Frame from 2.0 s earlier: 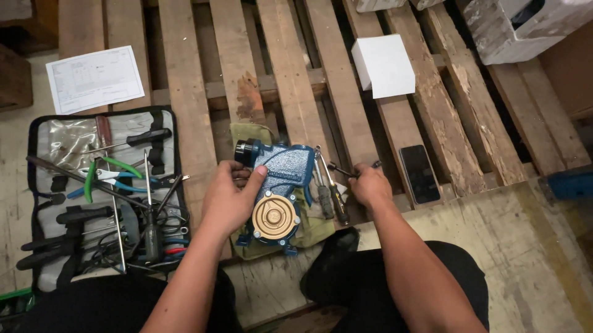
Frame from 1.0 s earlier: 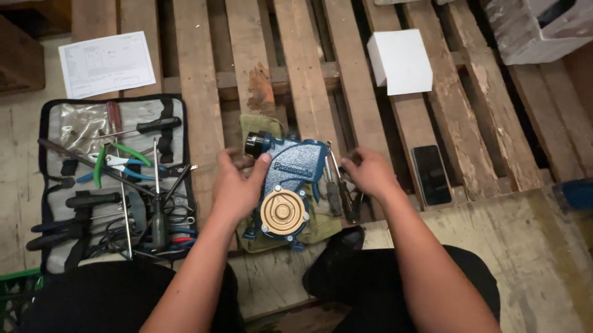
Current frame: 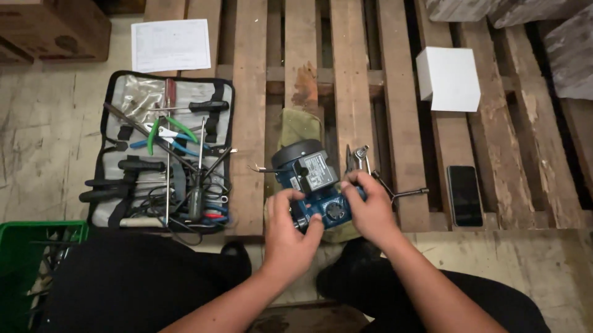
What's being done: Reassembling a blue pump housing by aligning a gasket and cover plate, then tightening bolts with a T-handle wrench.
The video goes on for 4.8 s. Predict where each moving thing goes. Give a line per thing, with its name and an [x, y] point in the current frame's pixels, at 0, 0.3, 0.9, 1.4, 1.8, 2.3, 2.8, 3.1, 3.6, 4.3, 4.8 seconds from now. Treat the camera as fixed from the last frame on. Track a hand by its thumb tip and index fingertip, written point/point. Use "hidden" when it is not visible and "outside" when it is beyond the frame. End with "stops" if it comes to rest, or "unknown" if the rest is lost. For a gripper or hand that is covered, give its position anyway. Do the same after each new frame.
blue water pump: [312, 185] [311, 196] [319, 192] [321, 170] [315, 171] [312, 167] [322, 163] [324, 164] [321, 163] [317, 174] [317, 174]
black-handled screwdriver: [197, 107] [197, 107] [197, 107] [197, 107] [197, 107] [197, 107] [197, 107] [197, 107] [197, 107] [202, 106] [206, 69]
left hand: [314, 218]/[301, 198] [303, 181]/[284, 178] [303, 182]/[283, 167] [295, 184]/[281, 142] [294, 183]/[278, 151] [297, 182]/[279, 143] [303, 183]/[283, 145] [298, 182]/[286, 143] [298, 185]/[272, 137] [199, 111]/[198, 94] [205, 80]/[202, 66]
right hand: [345, 184]/[343, 189] [334, 190]/[350, 190] [316, 194]/[319, 185] [318, 148]/[332, 130] [331, 149]/[338, 154] [312, 176]/[337, 151] [310, 181]/[343, 163] [322, 176]/[343, 167] [330, 171]/[349, 155] [356, 154]/[372, 137] [398, 117]/[398, 113]

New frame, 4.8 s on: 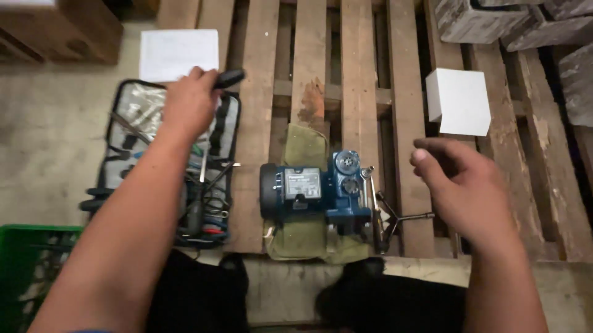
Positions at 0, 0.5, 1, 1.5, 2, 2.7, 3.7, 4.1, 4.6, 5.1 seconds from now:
blue water pump: [317, 191] [317, 191] [314, 189] [314, 188] [316, 188] [312, 189] [304, 189] [300, 199] [308, 208] [308, 211]
black-handled screwdriver: [221, 81] [334, 217] [316, 203] [304, 193] [308, 192] [309, 193] [300, 198] [301, 199] [302, 199] [304, 191]
left hand: [219, 93]/[216, 78] [339, 232]/[341, 194] [272, 211]/[271, 160] [288, 213]/[288, 157] [297, 206]/[288, 158] [300, 206]/[291, 160] [291, 206]/[290, 161] [290, 208]/[291, 167] [299, 205]/[309, 181] [308, 198]/[309, 188]
right hand: [417, 154]/[416, 147] [348, 218]/[363, 182] [328, 206]/[327, 170] [310, 196]/[304, 160] [315, 194]/[313, 155] [308, 200]/[312, 170] [304, 175]/[289, 174] [289, 190]/[276, 180] [308, 220]/[285, 194] [298, 195]/[307, 167]

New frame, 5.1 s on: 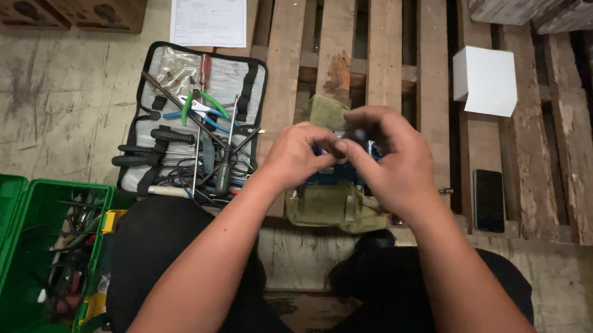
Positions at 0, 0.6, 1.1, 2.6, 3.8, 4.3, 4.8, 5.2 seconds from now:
left hand: [338, 159]/[340, 149] [336, 160]/[338, 148] [337, 160]/[338, 152] [337, 159]/[338, 152] [333, 160]/[338, 156] [336, 159]/[339, 149] [336, 162]/[341, 155] [329, 171]/[337, 125]
right hand: [339, 145]/[349, 118] [332, 144]/[340, 123] [336, 146]/[336, 122] [355, 142]/[336, 119] [351, 149]/[338, 123] [351, 149]/[338, 121] [349, 156]/[336, 128] [352, 155]/[341, 123]

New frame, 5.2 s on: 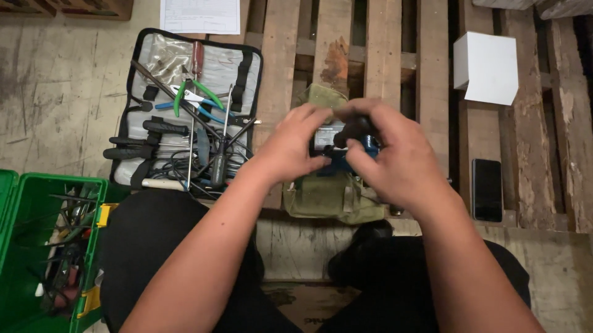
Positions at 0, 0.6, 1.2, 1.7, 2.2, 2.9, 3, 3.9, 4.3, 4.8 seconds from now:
blue water pump: [335, 154] [336, 152] [346, 146] [345, 144] [317, 145] [322, 141] stops
black-handled screwdriver: [348, 134] [349, 137] [388, 112] [367, 86] hidden hidden hidden hidden hidden hidden
left hand: [327, 162]/[335, 114] [327, 162]/[329, 115] [326, 161]/[327, 113] [326, 164]/[325, 121] [319, 162]/[317, 131] [329, 163]/[321, 128] [329, 163]/[323, 122] [329, 165]/[327, 122] [326, 165]/[325, 128] [326, 163]/[327, 127]
right hand: [351, 145]/[340, 112] [355, 149]/[338, 115] [402, 110]/[410, 67] [368, 88]/[373, 46] [344, 98]/[342, 69] [331, 104]/[340, 81] [335, 100]/[341, 74] [327, 111]/[330, 92] [334, 115]/[333, 87] [330, 113]/[331, 86]

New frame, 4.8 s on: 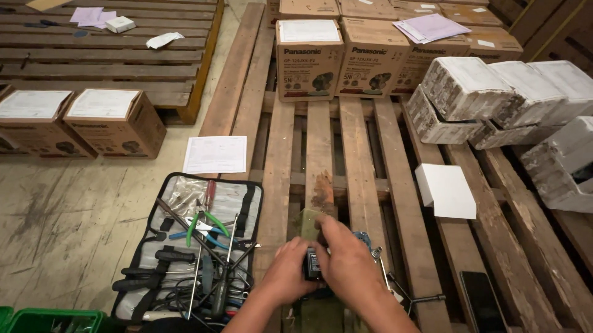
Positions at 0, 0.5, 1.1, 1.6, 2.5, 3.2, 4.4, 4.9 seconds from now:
black-handled screwdriver: hidden hidden hidden hidden hidden [334, 231] hidden [324, 224]
right hand: [318, 245]/[317, 223] [317, 243]/[322, 222] [319, 242]/[321, 222] [319, 243]/[323, 221] [330, 233]/[337, 213] [324, 236]/[330, 216] [322, 220]/[330, 225] [311, 217]/[306, 210]

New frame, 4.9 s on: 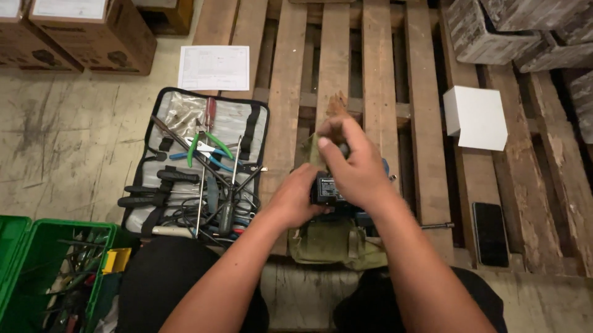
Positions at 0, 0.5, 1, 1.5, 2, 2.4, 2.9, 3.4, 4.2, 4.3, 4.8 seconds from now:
black-handled screwdriver: [341, 148] [343, 160] [345, 160] [341, 158] [344, 157] [346, 156] [351, 148] [350, 154] [343, 156] [341, 159] [346, 153]
right hand: [326, 139]/[320, 131] [340, 167]/[331, 143] [338, 164]/[329, 136] [334, 165]/[327, 140] [337, 146]/[353, 161] [331, 154]/[354, 160] [342, 152]/[354, 151] [340, 152]/[343, 135] [338, 157]/[348, 151] [344, 166]/[331, 149] [340, 155]/[332, 128]

